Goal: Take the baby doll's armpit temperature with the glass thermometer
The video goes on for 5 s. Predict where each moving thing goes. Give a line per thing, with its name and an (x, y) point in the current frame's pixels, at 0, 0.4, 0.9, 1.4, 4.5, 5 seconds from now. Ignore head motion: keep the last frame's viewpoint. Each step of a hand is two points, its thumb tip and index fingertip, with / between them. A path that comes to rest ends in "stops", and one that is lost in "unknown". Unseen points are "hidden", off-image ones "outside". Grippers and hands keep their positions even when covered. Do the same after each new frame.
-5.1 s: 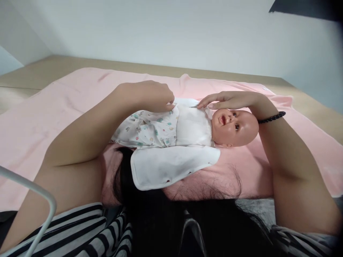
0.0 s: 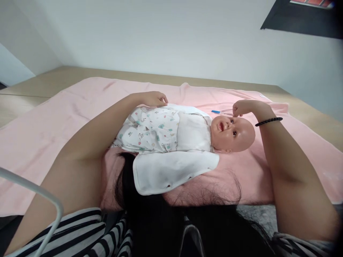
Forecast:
white patterned baby shirt: (179, 153) (180, 146) (179, 141) (179, 140) hidden (178, 141)
left hand: (167, 106)/(167, 105) (165, 104)/(172, 99) (165, 92)/(170, 89) (164, 89)/(164, 80) unknown

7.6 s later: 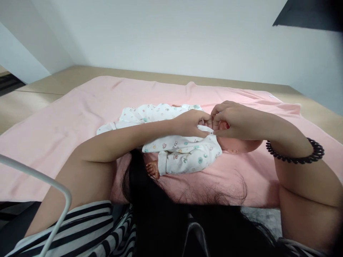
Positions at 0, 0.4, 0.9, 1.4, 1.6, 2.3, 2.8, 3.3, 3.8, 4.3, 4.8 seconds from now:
left hand: (206, 134)/(209, 131) (206, 133)/(210, 132) (206, 133)/(209, 131) (206, 133)/(206, 129) (207, 131)/(204, 130) (206, 133)/(205, 132) (205, 132)/(206, 131) (201, 133)/(203, 132) (203, 131)/(206, 129) (206, 129)/(207, 129) (192, 121)/(193, 128)
right hand: (219, 130)/(222, 134) (219, 129)/(224, 132) (217, 128)/(225, 131) (214, 127)/(222, 130) (217, 126)/(218, 129) (216, 125)/(216, 130) (219, 123)/(214, 128) (216, 125)/(213, 129) (218, 124)/(216, 128) (218, 126)/(221, 131) (205, 143)/(202, 135)

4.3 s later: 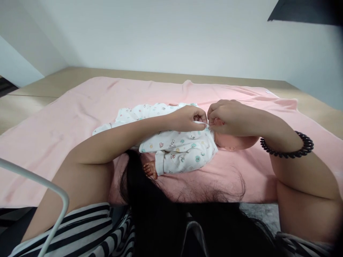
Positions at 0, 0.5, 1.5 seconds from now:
left hand: (202, 127)/(204, 127) (188, 120)/(190, 126) (185, 126)/(185, 127)
right hand: (215, 124)/(218, 129) (202, 141)/(199, 134) (200, 157)/(190, 139)

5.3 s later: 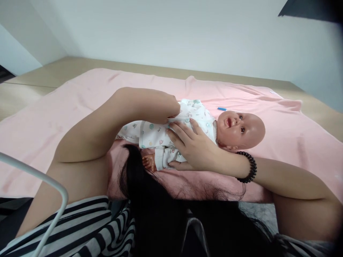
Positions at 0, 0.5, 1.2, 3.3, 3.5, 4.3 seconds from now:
glass thermometer with blue end: (229, 110) (229, 110) (229, 110) (251, 99) (262, 87) hidden
right hand: (169, 163)/(168, 131) (168, 162)/(168, 131) (168, 164)/(169, 126) (263, 102)/(263, 100) (275, 82)/(277, 84) unknown

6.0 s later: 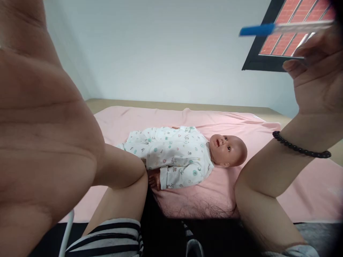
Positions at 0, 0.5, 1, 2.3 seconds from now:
glass thermometer with blue end: hidden (263, 41) hidden (221, 57)

